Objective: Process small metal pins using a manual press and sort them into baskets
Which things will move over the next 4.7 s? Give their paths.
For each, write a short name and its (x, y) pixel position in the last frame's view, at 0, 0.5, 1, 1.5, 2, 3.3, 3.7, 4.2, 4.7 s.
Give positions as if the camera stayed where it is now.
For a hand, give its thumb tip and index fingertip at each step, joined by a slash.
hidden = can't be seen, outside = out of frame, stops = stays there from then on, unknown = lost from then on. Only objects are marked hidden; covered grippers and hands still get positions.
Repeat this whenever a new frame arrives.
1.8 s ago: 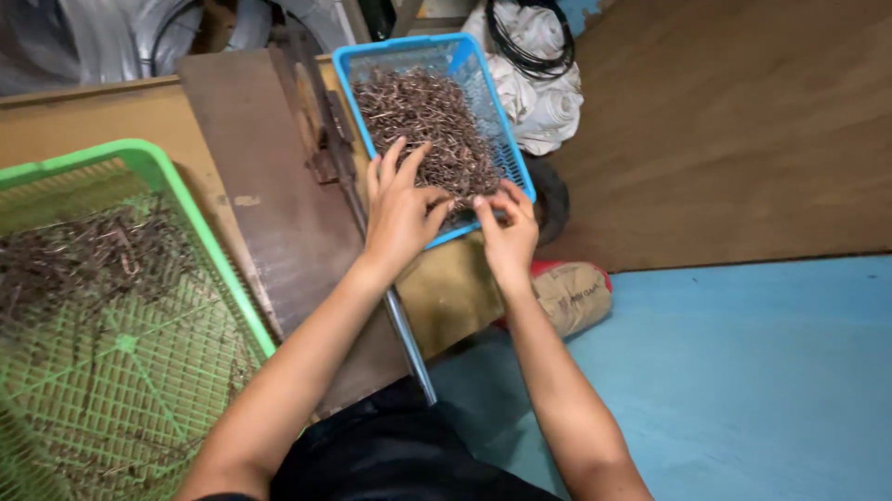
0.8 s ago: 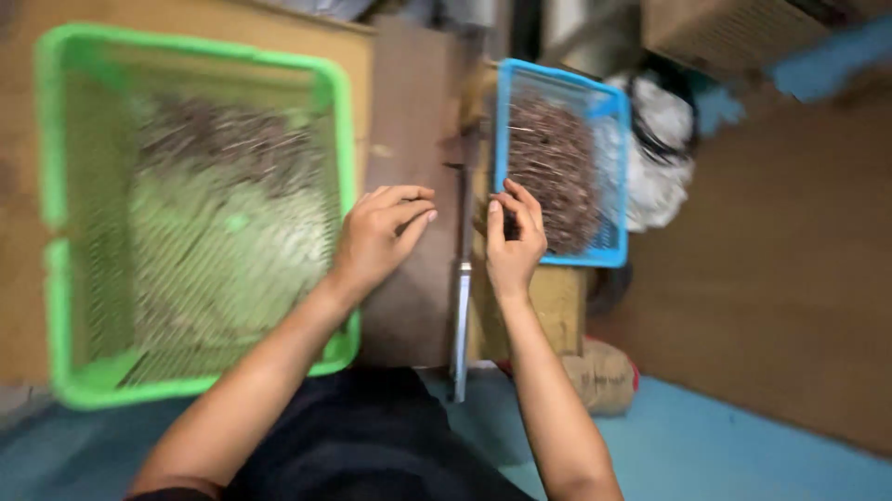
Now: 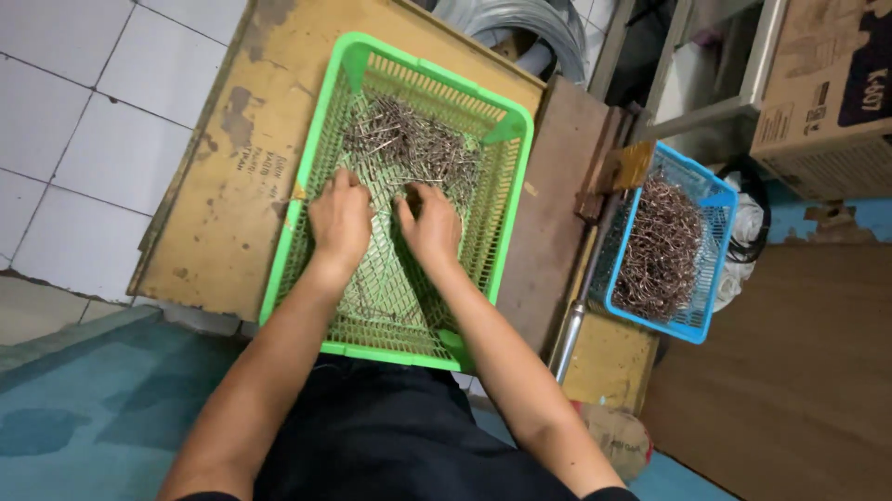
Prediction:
steel press lever: (577, 306) (577, 306) (577, 306) (577, 306) (577, 306) (611, 319) (608, 319) (608, 322) (591, 319)
small copper pins, first pair: hidden hidden (475, 230) (513, 232) (553, 230) (613, 183) (622, 188) (640, 197) (645, 199)
left hand: (368, 213)/(364, 205) (374, 202)/(369, 199) (465, 221)/(463, 216) (499, 229)/(499, 224) (531, 228)/(532, 219) (595, 174)/(596, 169) (607, 182)/(608, 178) (625, 190)/(629, 187) (631, 195)/(636, 190)
right hand: (398, 204)/(410, 189) (405, 239)/(412, 242) (486, 237)/(484, 233) (516, 247)/(526, 233) (575, 243)/(573, 238) (654, 316)/(628, 311) (652, 314)/(627, 310) (652, 315)/(628, 312) (625, 312)/(610, 307)

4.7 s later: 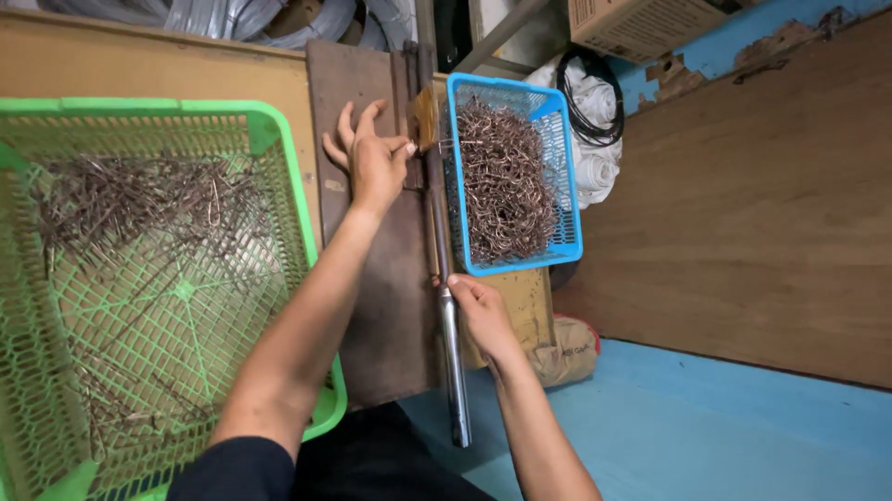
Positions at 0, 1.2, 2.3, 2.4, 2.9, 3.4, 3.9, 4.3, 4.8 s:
steel press lever: (445, 291) (448, 288) (441, 291) (440, 291) (451, 291) (477, 283) (477, 276) (437, 293) (433, 285)
small copper pins, first pair: (429, 147) (436, 145) (432, 148) (433, 149) (434, 149) (430, 154) (422, 163) (408, 162) (478, 232)
left hand: (414, 149)/(415, 142) (414, 148)/(414, 144) (414, 148)/(416, 145) (414, 149)/(417, 143) (422, 150)/(422, 142) (417, 158)/(419, 148) (412, 166)/(409, 161) (392, 171)/(387, 166) (464, 231)/(461, 224)
right hand: (452, 281)/(439, 282) (461, 254)/(445, 302) (448, 261)/(435, 308) (449, 258)/(430, 296) (485, 262)/(454, 287) (526, 247)/(469, 275) (519, 238)/(475, 265) (467, 262)/(439, 286) (484, 266)/(487, 264)

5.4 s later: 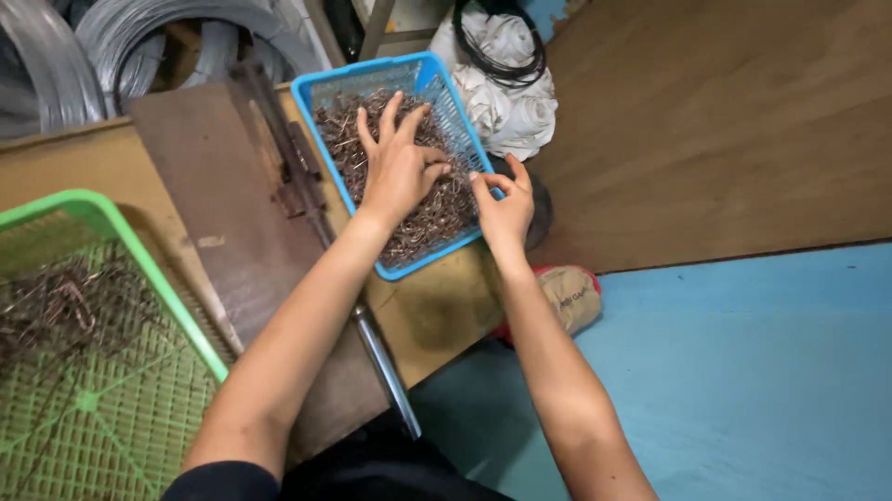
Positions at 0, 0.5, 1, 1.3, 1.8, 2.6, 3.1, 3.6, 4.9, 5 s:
small copper pins, second pair: hidden hidden hidden hidden hidden (44, 433) (88, 394) (213, 272) (257, 180) (256, 183)
left hand: (447, 169)/(443, 162) (428, 190)/(429, 185) (97, 410)/(100, 401) outside (14, 489)/(29, 483) (15, 457)/(16, 439) (75, 417)/(72, 391) (191, 286)/(183, 279) (232, 194)/(228, 191) (228, 195)/(225, 192)
right hand: (472, 177)/(478, 178) (460, 198)/(475, 182) (157, 362)/(147, 361) (21, 476)/(0, 467) outside (64, 439)/(58, 433) (98, 393)/(94, 382) (281, 296)/(288, 272) (349, 293)/(343, 312) (349, 293)/(344, 308)

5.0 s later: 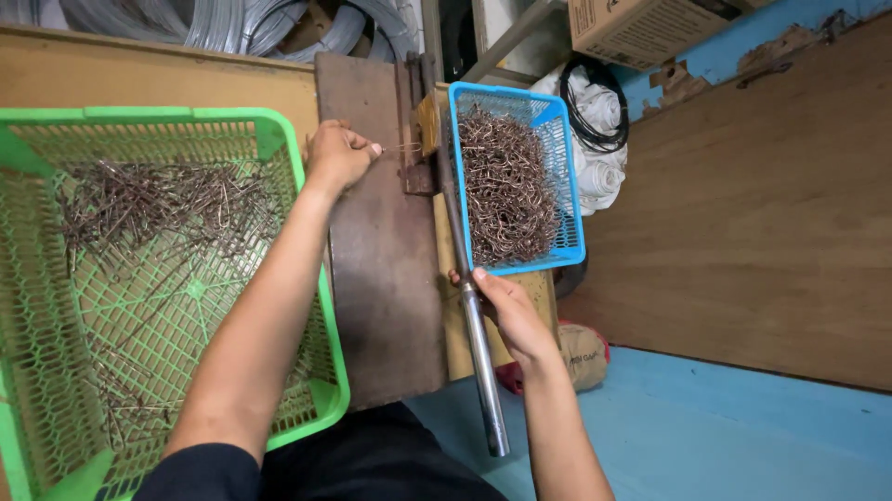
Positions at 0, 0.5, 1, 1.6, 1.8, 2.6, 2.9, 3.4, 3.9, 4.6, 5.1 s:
steel press lever: (467, 285) (469, 282) (465, 284) (465, 287) (461, 289) (453, 292) (448, 290) (449, 300) (444, 299) stops
small copper pins, second pair: (401, 147) (397, 140) (401, 148) (412, 150) (424, 150) stops
left hand: (375, 150)/(372, 147) (374, 143)/(371, 141) (377, 157)/(378, 152) (391, 152)/(395, 146) (406, 153)/(408, 146) (411, 150)/(410, 151) (409, 151)/(411, 150) (411, 153)/(413, 149) stops
right hand: (480, 268)/(462, 281) (480, 268)/(462, 271) (474, 269)/(458, 274) (469, 271)/(456, 274) (466, 272)/(453, 275) (455, 280)/(439, 280) (453, 279)/(436, 281) (456, 267)/(444, 315) (450, 269)/(437, 319) (446, 268)/(435, 318) (462, 277)/(434, 287)

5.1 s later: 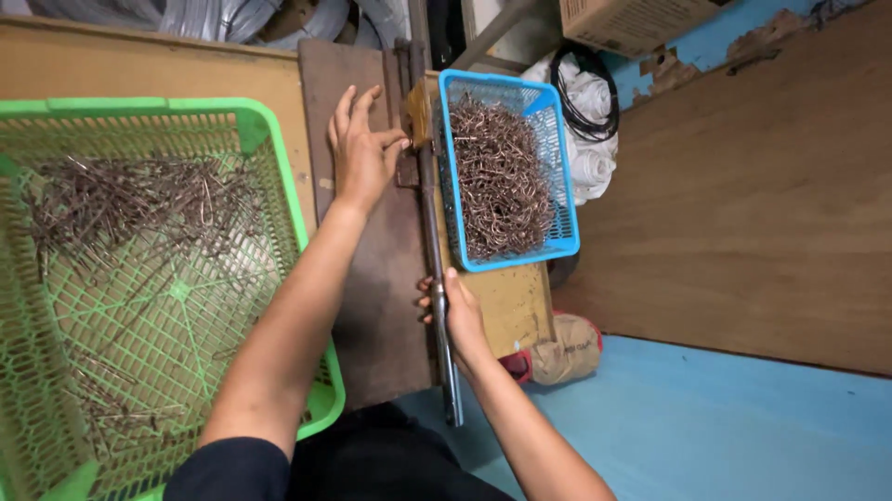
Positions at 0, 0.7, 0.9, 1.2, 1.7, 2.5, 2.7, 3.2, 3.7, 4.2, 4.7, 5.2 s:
steel press lever: (438, 287) (464, 270) (460, 276) (434, 287) (425, 283) stops
small copper pins, second pair: (420, 141) (415, 150) (403, 181) (397, 178) (474, 223) hidden hidden hidden hidden hidden hidden hidden
small copper pins, third pair: hidden hidden hidden hidden hidden hidden hidden hidden hidden (187, 333) (318, 285) (218, 309)
left hand: (405, 146)/(406, 139) (405, 155)/(405, 148) (390, 184)/(387, 177) (377, 191)/(378, 188) (462, 228)/(462, 219) (510, 152)/(512, 127) (513, 191)/(519, 185) (231, 347)/(238, 332) (157, 398)/(149, 376) (161, 353)/(157, 339) (299, 301)/(299, 286) (198, 322)/(196, 312)
right hand: (454, 272)/(426, 282) (502, 244)/(454, 268) (498, 255)/(452, 279) (458, 266)/(429, 285) (500, 252)/(504, 247) (536, 144)/(541, 142) (539, 170)/(544, 165) (364, 264)/(358, 260) (180, 378)/(188, 371) (222, 315)/(232, 277) (338, 284)/(345, 275) (258, 295)/(267, 269)

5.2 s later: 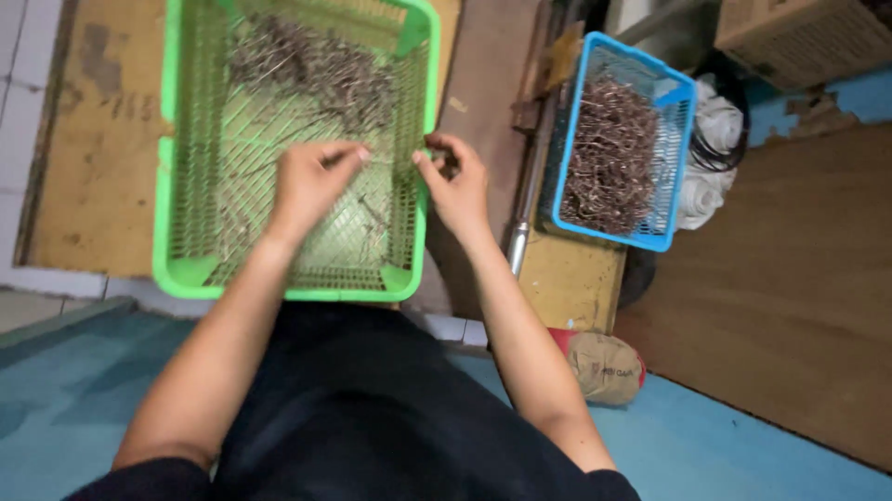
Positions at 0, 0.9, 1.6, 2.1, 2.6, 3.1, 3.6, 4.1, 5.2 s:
steel press lever: (521, 228) (521, 228) (521, 228) (521, 228) (535, 229) (562, 226) (554, 226) (553, 227) (543, 233)
small copper pins, third pair: (382, 154) (333, 123) (473, 148) (538, 133) (560, 75) (560, 72) (585, 91) (596, 86) (593, 88)
left hand: (365, 158)/(364, 151) (321, 127)/(324, 119) (457, 147)/(459, 140) (518, 132)/(517, 125) (543, 71)/(543, 64) (540, 65)/(538, 63) (567, 83)/(566, 78) (578, 79)/(575, 77) (579, 82)/(578, 78)
right hand: (414, 159)/(428, 141) (354, 168)/(352, 158) (477, 156)/(488, 137) (562, 153)/(564, 152) (556, 210)/(542, 213) (589, 197)/(573, 197) (581, 195)/(566, 197) (578, 197)/(566, 199) (579, 193)/(548, 234)

